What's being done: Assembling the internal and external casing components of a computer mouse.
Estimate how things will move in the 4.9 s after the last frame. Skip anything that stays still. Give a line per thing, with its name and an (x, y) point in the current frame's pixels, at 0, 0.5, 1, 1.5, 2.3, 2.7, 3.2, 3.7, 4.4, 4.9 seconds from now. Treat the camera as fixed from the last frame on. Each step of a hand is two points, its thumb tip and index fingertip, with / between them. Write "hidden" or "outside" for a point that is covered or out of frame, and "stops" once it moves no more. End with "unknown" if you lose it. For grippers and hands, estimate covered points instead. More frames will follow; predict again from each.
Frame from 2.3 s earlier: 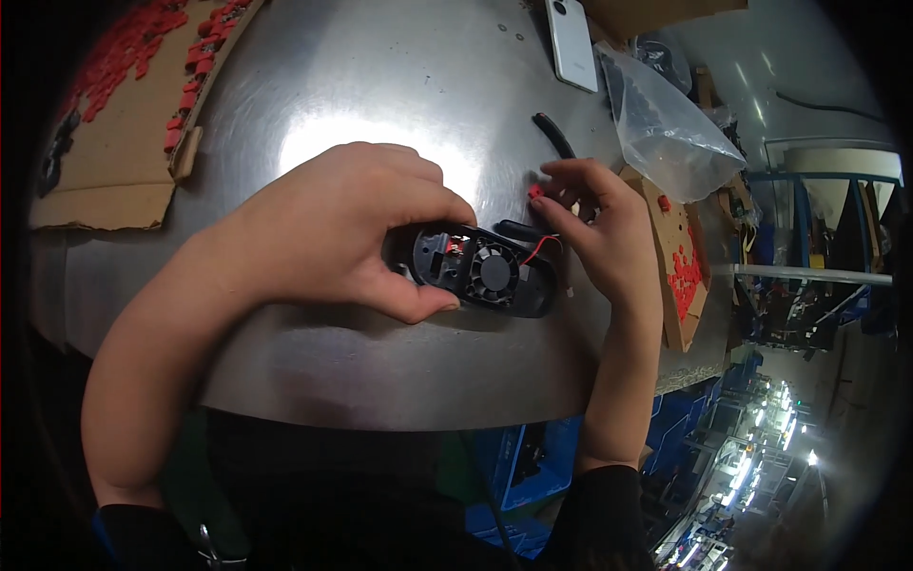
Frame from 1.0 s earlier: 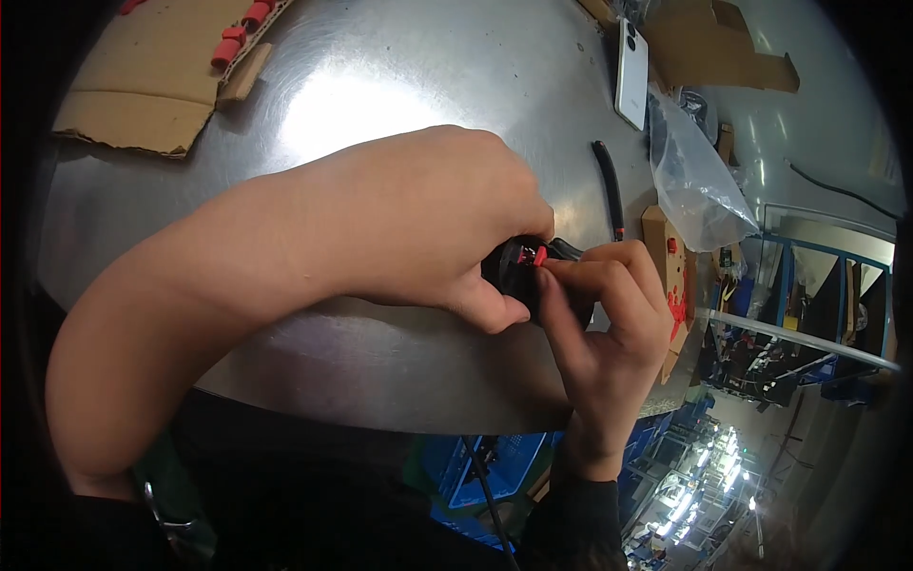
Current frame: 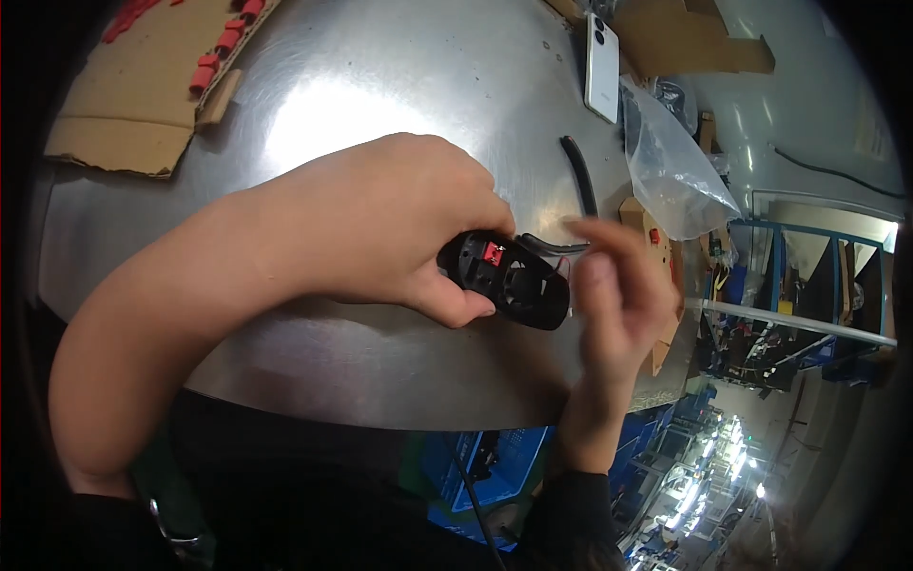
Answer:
black mouse casing with fan and wire: (505, 278) (504, 276) (484, 275) (502, 278) (493, 275) (498, 263) (526, 296) (530, 282) (526, 259) (535, 294)
small red square plate: (492, 253) (492, 252) (494, 255) (496, 257) (481, 252) (484, 238) (521, 269) hidden hidden hidden
red button switch: hidden hidden hidden hidden hidden hidden hidden (515, 258) (527, 230) (553, 281)
left hand: (458, 301)/(482, 238) (461, 298)/(479, 235) (457, 300)/(472, 237) (464, 305)/(471, 248) (436, 277)/(476, 230) (442, 246)/(474, 222) (486, 284)/(515, 241) (502, 272)/(531, 241) (512, 251)/(535, 215) (504, 275)/(556, 269)
right hand: (581, 263)/(577, 222) (582, 239)/(589, 173) (512, 286)/(503, 251) (538, 272)/(533, 248) (486, 317)/(518, 246) (485, 312)/(520, 240) (499, 359)/(566, 254) (510, 354)/(529, 234) (501, 319)/(518, 208) (502, 349)/(514, 234)

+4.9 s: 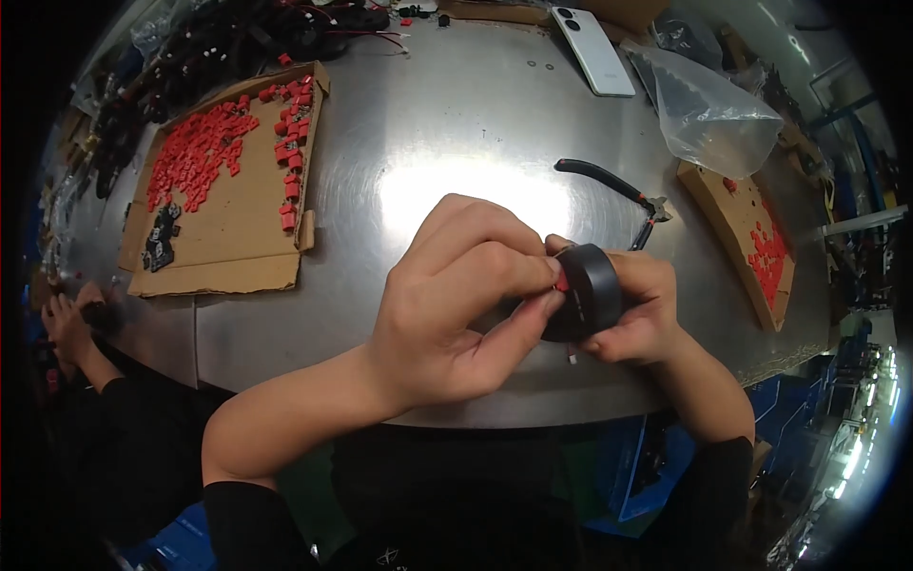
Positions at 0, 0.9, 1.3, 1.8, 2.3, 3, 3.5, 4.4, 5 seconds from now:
black mouse casing with fan and wire: (582, 293) (552, 266) (547, 272) (553, 277) (558, 281) (557, 282) (564, 274) (546, 280) (550, 223)
small red square plate: hidden (514, 240) (506, 245) (522, 248) (530, 263) (530, 262) (530, 261) hidden hidden
red button switch: (561, 281) hidden hidden hidden hidden hidden hidden (537, 243) (496, 195)
left hand: (528, 288)/(546, 273) (507, 269)/(506, 224) (501, 244)/(503, 216) (509, 229)/(520, 216) (520, 256)/(526, 229) (523, 269)/(525, 233) (514, 243)/(525, 226) (537, 256)/(547, 232) (501, 201)/(498, 175)
right hand: (569, 347)/(546, 250) (556, 316)/(587, 218) (548, 314)/(568, 233) (547, 318)/(563, 253) (553, 321)/(560, 257) (551, 324)/(552, 258) (549, 320)/(599, 229) (540, 324)/(542, 224) (568, 261)/(577, 186)

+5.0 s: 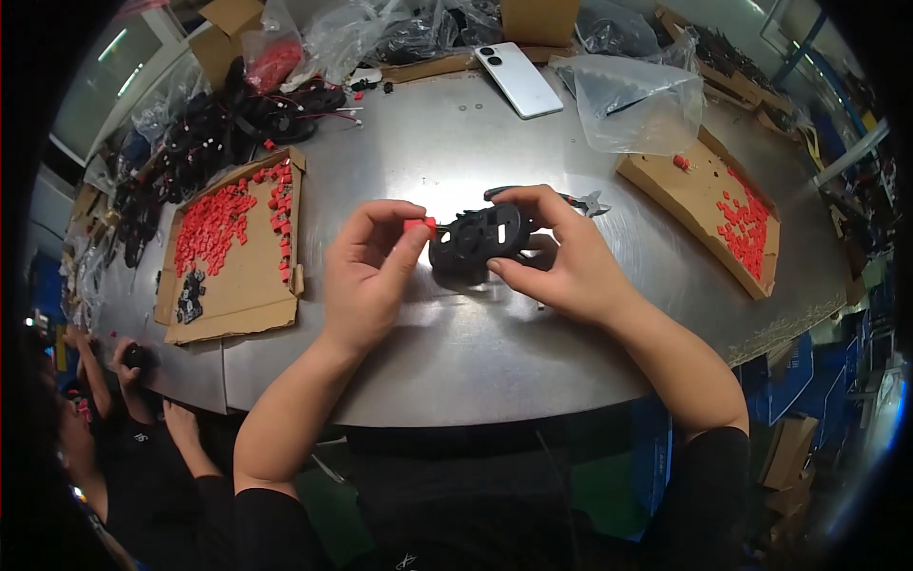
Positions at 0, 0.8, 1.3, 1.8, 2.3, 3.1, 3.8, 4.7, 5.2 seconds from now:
black mouse casing with fan and wire: (479, 241) (497, 279) (503, 278) (508, 288) (498, 286) (495, 280) (500, 315) (491, 289) (490, 273)
red button switch: (421, 228) (475, 267) (473, 261) (471, 269) (477, 270) (469, 249) (473, 290) (476, 267) (474, 255)
left hand: (424, 232)/(421, 213) (464, 284)/(460, 263) (458, 260)/(463, 254) (470, 285)/(465, 260) (467, 289)/(464, 265) (462, 276)/(462, 243) (463, 311)/(461, 279) (494, 327)/(466, 255) (495, 313)/(468, 247)
right hand: (501, 270)/(499, 206) (498, 320)/(475, 237) (512, 296)/(491, 222) (517, 296)/(494, 234) (490, 325)/(485, 235) (500, 296)/(498, 216) (498, 345)/(497, 246) (503, 304)/(495, 233) (512, 289)/(499, 228)

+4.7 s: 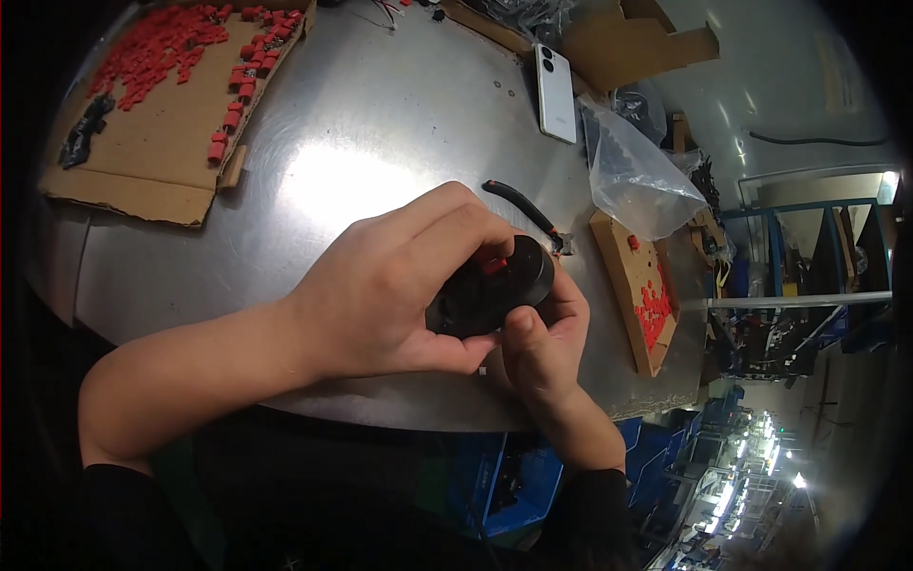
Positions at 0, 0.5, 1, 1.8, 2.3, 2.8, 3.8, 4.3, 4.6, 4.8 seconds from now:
black mouse casing with fan and wire: (492, 293) (494, 274) (481, 209) (423, 252) (451, 207) (363, 115) (379, 174) (360, 174) stops
red button switch: (494, 264) (498, 250) hidden hidden (449, 156) (392, 77) (404, 143) (387, 141) stops
small red square plate: hidden hidden hidden hidden (538, 304) (493, 252) (532, 254) (533, 258) (522, 244) (520, 243)
left hand: (472, 332)/(501, 250) (483, 319)/(507, 242) (482, 252)/(484, 196) (467, 216)/(472, 185) (477, 223)/(464, 161) (384, 86)/(371, 50) (416, 160)/(376, 107) (385, 142)/(361, 98) stops
right hand: (512, 318)/(502, 231) (518, 303)/(502, 226) (263, 42)/(262, 18) (169, 114)/(182, 88) (535, 326)/(569, 278) (498, 264)/(507, 245) (547, 265)/(542, 249) (550, 267)/(551, 259) (539, 260)/(532, 248) (538, 258)/(531, 244)

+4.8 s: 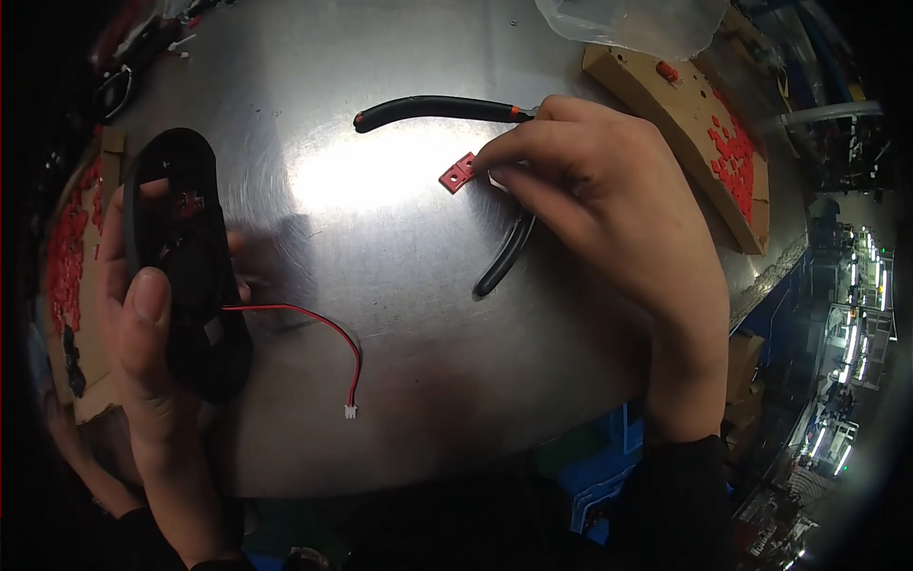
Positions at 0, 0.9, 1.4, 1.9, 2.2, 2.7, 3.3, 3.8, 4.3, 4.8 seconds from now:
black mouse casing with fan and wire: (188, 264) (193, 267) (194, 263) (207, 242) (163, 295) (252, 432) (298, 399) (306, 406) (324, 423) (329, 430)
small red square plate: (452, 178) (443, 187) (424, 213) (424, 213) (424, 213) (392, 267) (323, 340) (323, 375) (363, 374) (366, 386)
red button switch: (190, 203) (195, 205) (196, 201) (176, 209) (159, 217) (256, 376) hidden hidden hidden hidden
small red square plate: (468, 167) (459, 168) (455, 171) (407, 108) (358, 130) (288, 170) (227, 216) stops
left hand: (141, 257)/(160, 178) (153, 263)/(168, 177) (152, 258)/(168, 173) (175, 220)/(190, 145) (82, 300)/(195, 161) (196, 525)/(279, 256) (381, 486)/(232, 300) (334, 492)/(262, 258) (280, 453)/(364, 298) (313, 462)/(378, 319)
right hand: (510, 172)/(486, 158) (503, 200)/(458, 176) (506, 168)/(469, 130) (450, 125)/(446, 61) (456, 221)/(441, 181) (417, 269)/(412, 245) (356, 344)/(343, 274) (371, 362)/(340, 336) (430, 347)/(404, 364) (426, 367)/(405, 383)

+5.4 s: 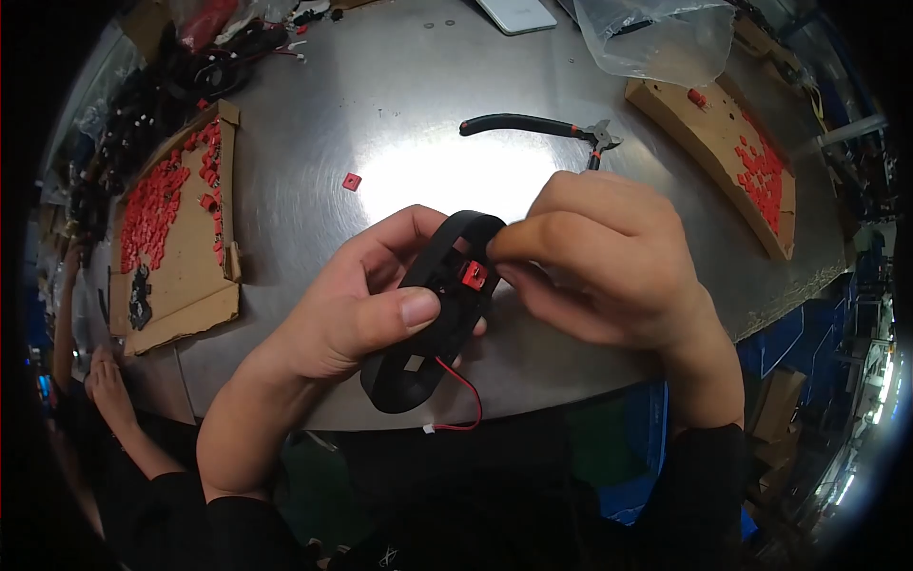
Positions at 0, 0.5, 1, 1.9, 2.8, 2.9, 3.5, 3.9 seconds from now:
black mouse casing with fan and wire: (434, 310) (427, 307) (434, 313) (413, 190) (477, 268) (470, 274) (473, 280) (479, 281)
small red square plate: (475, 276) (453, 267) (465, 275) (412, 154) (455, 251) (454, 257) stops
left hand: (431, 301)/(470, 245) (425, 324)/(451, 236) (436, 339)/(449, 236) (434, 231)/(373, 146) (438, 273)/(443, 217) (436, 279)/(448, 230) (458, 320)/(449, 245) (469, 318)/(449, 242)
right hand: (518, 272)/(502, 242) (527, 302)/(481, 277) (530, 296)/(491, 275) (427, 296)/(441, 151) (502, 320)/(473, 234) (501, 317)/(474, 237) (499, 323)/(463, 246) (506, 317)/(470, 239)

